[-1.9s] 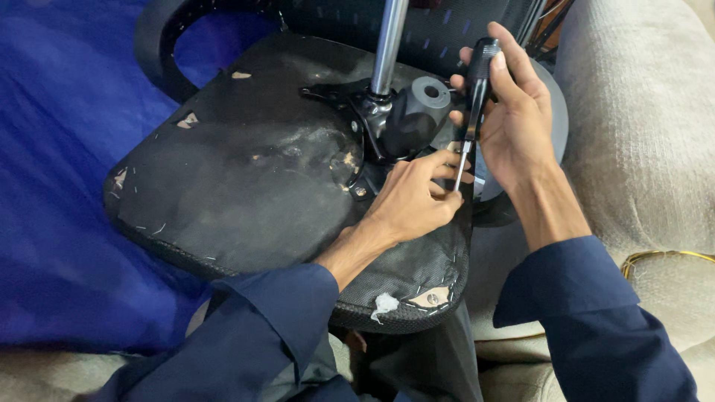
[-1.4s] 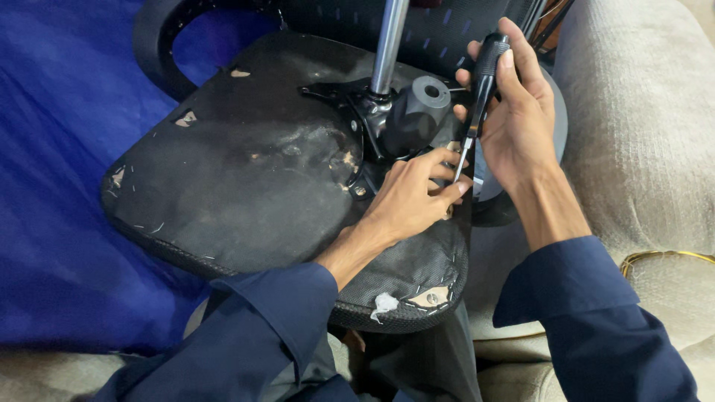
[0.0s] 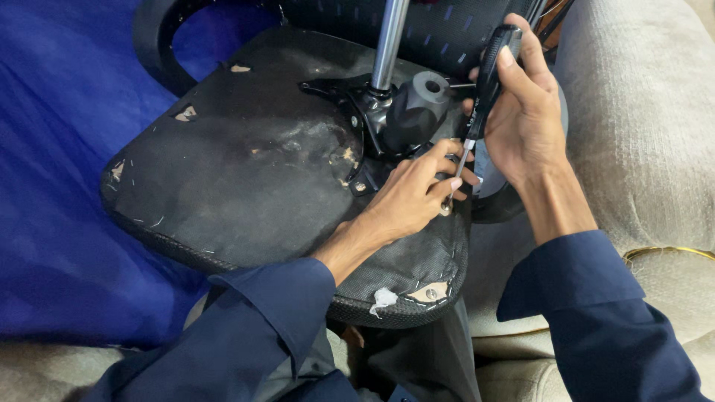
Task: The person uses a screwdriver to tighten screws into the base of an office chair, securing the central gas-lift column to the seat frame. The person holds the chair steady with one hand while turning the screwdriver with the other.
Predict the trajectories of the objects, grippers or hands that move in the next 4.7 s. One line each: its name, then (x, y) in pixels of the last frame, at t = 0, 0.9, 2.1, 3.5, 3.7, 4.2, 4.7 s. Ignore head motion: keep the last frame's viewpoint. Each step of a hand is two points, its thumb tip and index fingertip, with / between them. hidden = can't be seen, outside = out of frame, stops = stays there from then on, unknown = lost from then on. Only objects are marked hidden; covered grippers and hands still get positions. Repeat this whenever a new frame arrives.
left hand: (457, 180)/(470, 156) (456, 182)/(469, 164) stops
right hand: (503, 51)/(507, 17) (505, 52)/(497, 16) (498, 51)/(499, 11) (502, 52)/(502, 18) (505, 53)/(499, 16) (523, 52)/(508, 22) (525, 57)/(502, 29)

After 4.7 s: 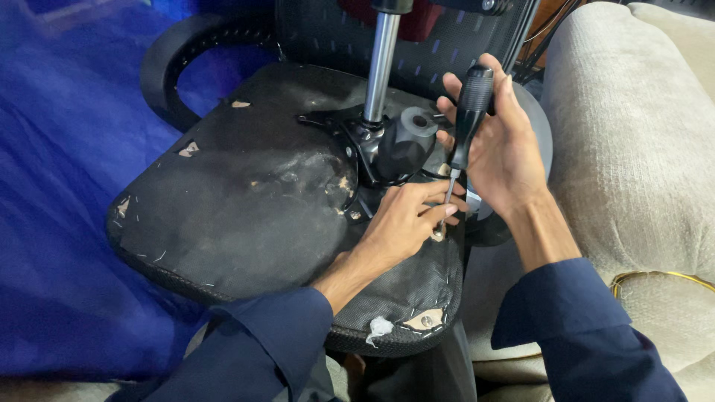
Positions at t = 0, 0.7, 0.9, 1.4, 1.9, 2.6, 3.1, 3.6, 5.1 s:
right hand: (507, 90)/(485, 65) (498, 86)/(483, 55) (479, 94)/(479, 58) (489, 79)/(470, 53) (489, 75)/(482, 48) (496, 74)/(483, 47) (494, 74)/(482, 45) (488, 80)/(478, 46) (482, 76)/(474, 54)

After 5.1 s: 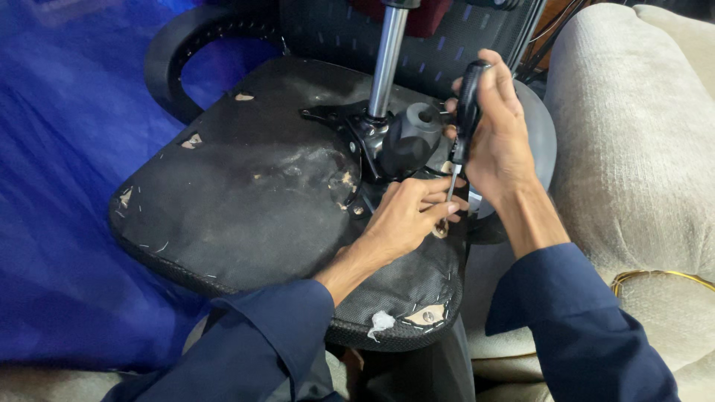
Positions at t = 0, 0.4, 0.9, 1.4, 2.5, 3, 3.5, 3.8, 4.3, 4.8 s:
left hand: (454, 204)/(462, 180) (457, 208)/(460, 179) (452, 202)/(463, 193) (456, 197)/(465, 190) (452, 196)/(454, 192) (451, 199)/(447, 186) (455, 202)/(449, 188) (450, 196)/(456, 188) (454, 202)/(453, 193) (455, 207)/(451, 188)
right hand: (489, 71)/(481, 49) (470, 84)/(475, 45) (486, 82)/(484, 39) (503, 68)/(477, 40) (499, 74)/(472, 55) (456, 96)/(467, 56) (476, 85)/(477, 51) (507, 73)/(479, 55) (471, 89)/(471, 52) (473, 86)/(465, 52)

